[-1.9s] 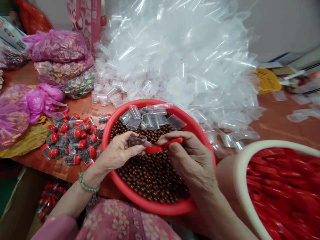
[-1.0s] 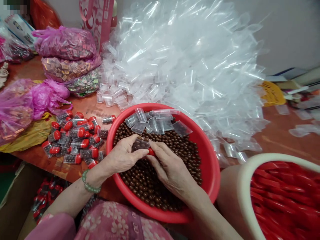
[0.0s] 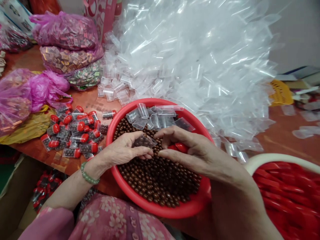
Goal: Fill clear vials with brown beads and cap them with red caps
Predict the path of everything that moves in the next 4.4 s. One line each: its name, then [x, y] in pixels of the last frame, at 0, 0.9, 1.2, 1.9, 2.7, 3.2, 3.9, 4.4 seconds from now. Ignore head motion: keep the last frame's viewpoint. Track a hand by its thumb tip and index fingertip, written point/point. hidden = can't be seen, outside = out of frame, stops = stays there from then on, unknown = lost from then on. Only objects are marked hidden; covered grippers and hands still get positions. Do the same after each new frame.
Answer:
clear bead vial: [145, 141] [144, 141] [144, 140] [148, 150] [142, 142] [138, 141] [143, 148] [141, 146]
red vial cap: [178, 147] [176, 140] [178, 143] [183, 151] [163, 148] [153, 145] [152, 140] [149, 141]
left hand: [158, 152]/[154, 147] [155, 154]/[153, 147] [155, 151]/[155, 146] [154, 156]/[160, 151] [160, 148]/[156, 150] [159, 148]/[149, 147] [161, 160]/[155, 153] [161, 155]/[148, 155]
right hand: [156, 151]/[151, 142] [154, 139]/[158, 141] [153, 134]/[152, 136] [160, 149]/[159, 141] [151, 150]/[150, 131] [153, 150]/[148, 131] [153, 145]/[151, 137] [146, 151]/[144, 136]

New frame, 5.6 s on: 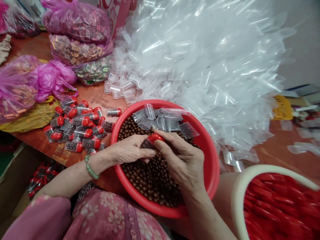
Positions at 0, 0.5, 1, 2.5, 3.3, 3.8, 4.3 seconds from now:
clear bead vial: [147, 145] [148, 145] [148, 144] [155, 150] [148, 149] [132, 163] [67, 105]
red vial cap: [155, 139] [154, 139] [152, 138] [161, 138] [153, 138] [136, 149] [69, 101]
left hand: [171, 158]/[156, 153] [160, 154]/[155, 153] [167, 155]/[155, 155] [149, 126]/[164, 149] [152, 126]/[160, 141] [136, 136]/[141, 161] [72, 103]/[71, 102]
right hand: [157, 142]/[152, 132] [155, 142]/[153, 132] [136, 154]/[151, 129] [152, 150]/[172, 129] [141, 153]/[146, 130] [131, 171]/[138, 141] [151, 149]/[151, 147]

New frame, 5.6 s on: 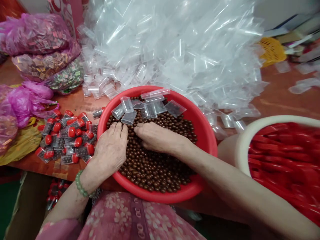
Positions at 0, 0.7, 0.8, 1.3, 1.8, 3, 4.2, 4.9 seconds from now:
clear bead vial: hidden [143, 141] [143, 140] [142, 145] [138, 142] [134, 138] stops
left hand: [122, 141]/[126, 127] [135, 148]/[139, 126] [138, 150]/[142, 125] [150, 153]/[150, 131] [151, 149]/[149, 127] [145, 144]/[145, 132] [143, 146]/[138, 134] [146, 146]/[142, 136]
right hand: [142, 137]/[137, 137] [141, 150]/[133, 137] [142, 152]/[133, 137] [145, 155]/[131, 139] [142, 149]/[137, 142] [160, 136]/[161, 131] [250, 158]/[266, 138] [250, 156]/[250, 148]

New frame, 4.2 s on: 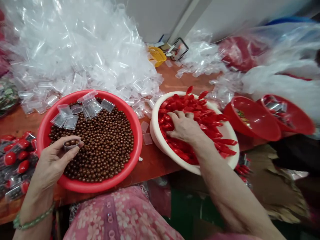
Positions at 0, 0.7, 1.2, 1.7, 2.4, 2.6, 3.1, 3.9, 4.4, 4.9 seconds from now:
clear bead vial: [72, 145] [72, 145] [72, 146] [109, 125] [114, 136] [108, 141] [84, 145] [58, 146] [60, 149] [57, 148]
handful of red caps: hidden [165, 123] [178, 119] [162, 108] [108, 103] [96, 106] [91, 127] [72, 137] stops
left hand: [81, 148]/[79, 139] [81, 147]/[81, 139] [79, 149]/[81, 142] [118, 131]/[120, 128] [118, 146]/[123, 146] [111, 153]/[115, 154] [90, 158]/[101, 158] [64, 155]/[75, 133] [42, 135]/[69, 134] [40, 135]/[67, 133]
right hand: [165, 129]/[167, 113] [164, 128]/[163, 123] [170, 125]/[172, 121] [151, 117]/[149, 102] [119, 121]/[114, 113] [110, 123]/[108, 116] [103, 135]/[100, 125] [104, 141]/[106, 139] [102, 139]/[104, 139] [101, 136]/[99, 136]

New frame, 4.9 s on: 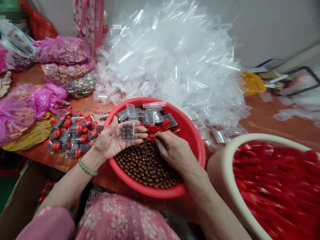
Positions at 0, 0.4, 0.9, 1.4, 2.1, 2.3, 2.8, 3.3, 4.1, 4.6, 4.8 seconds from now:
red vial cap: hidden hidden hidden [149, 123] [143, 131] [143, 131] [145, 127] [137, 122] [137, 125] [135, 126] [137, 127]
left hand: [121, 116]/[141, 124] [136, 136]/[140, 130] [130, 121]/[137, 128] [114, 112]/[139, 127] [138, 133]/[138, 128] [141, 136]/[141, 129] [130, 135]/[140, 127] [138, 139]/[145, 134] [139, 136]/[141, 138] [139, 137]/[138, 142] [140, 137]/[140, 142]
right hand: [157, 140]/[153, 139] [161, 132]/[157, 131] [148, 128]/[149, 130] [146, 124]/[143, 120] [156, 129]/[154, 120] [148, 134]/[141, 126] [147, 127]/[140, 122] [139, 122]/[138, 119] [139, 123]/[139, 123] [137, 125]/[138, 125] [140, 127]/[139, 126]

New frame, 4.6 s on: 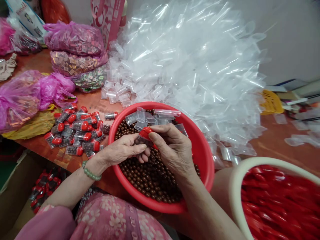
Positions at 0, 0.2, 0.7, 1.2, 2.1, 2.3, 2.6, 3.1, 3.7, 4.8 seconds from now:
clear bead vial: [142, 141] [143, 142] [142, 142] [139, 143] [145, 143] [146, 141] [111, 126] hidden hidden hidden
red vial cap: [146, 133] [149, 134] [146, 134] [142, 136] [152, 132] [151, 130] [111, 116] hidden hidden hidden
clear bead vial: hidden hidden hidden hidden hidden hidden [141, 128] [141, 128] [138, 123] [138, 139]
left hand: [151, 147]/[147, 150] [153, 147]/[149, 151] [153, 146]/[148, 151] [150, 146]/[147, 149] [139, 135]/[150, 133] [148, 146]/[150, 137] [119, 131]/[120, 123] unknown
right hand: [150, 133]/[150, 132] [152, 135]/[151, 133] [141, 150]/[143, 134] [132, 149]/[137, 128] [143, 141]/[160, 117] [136, 143]/[144, 118] [137, 142]/[139, 120] [150, 142]/[148, 142] [148, 128]/[136, 124] [141, 146]/[130, 138]

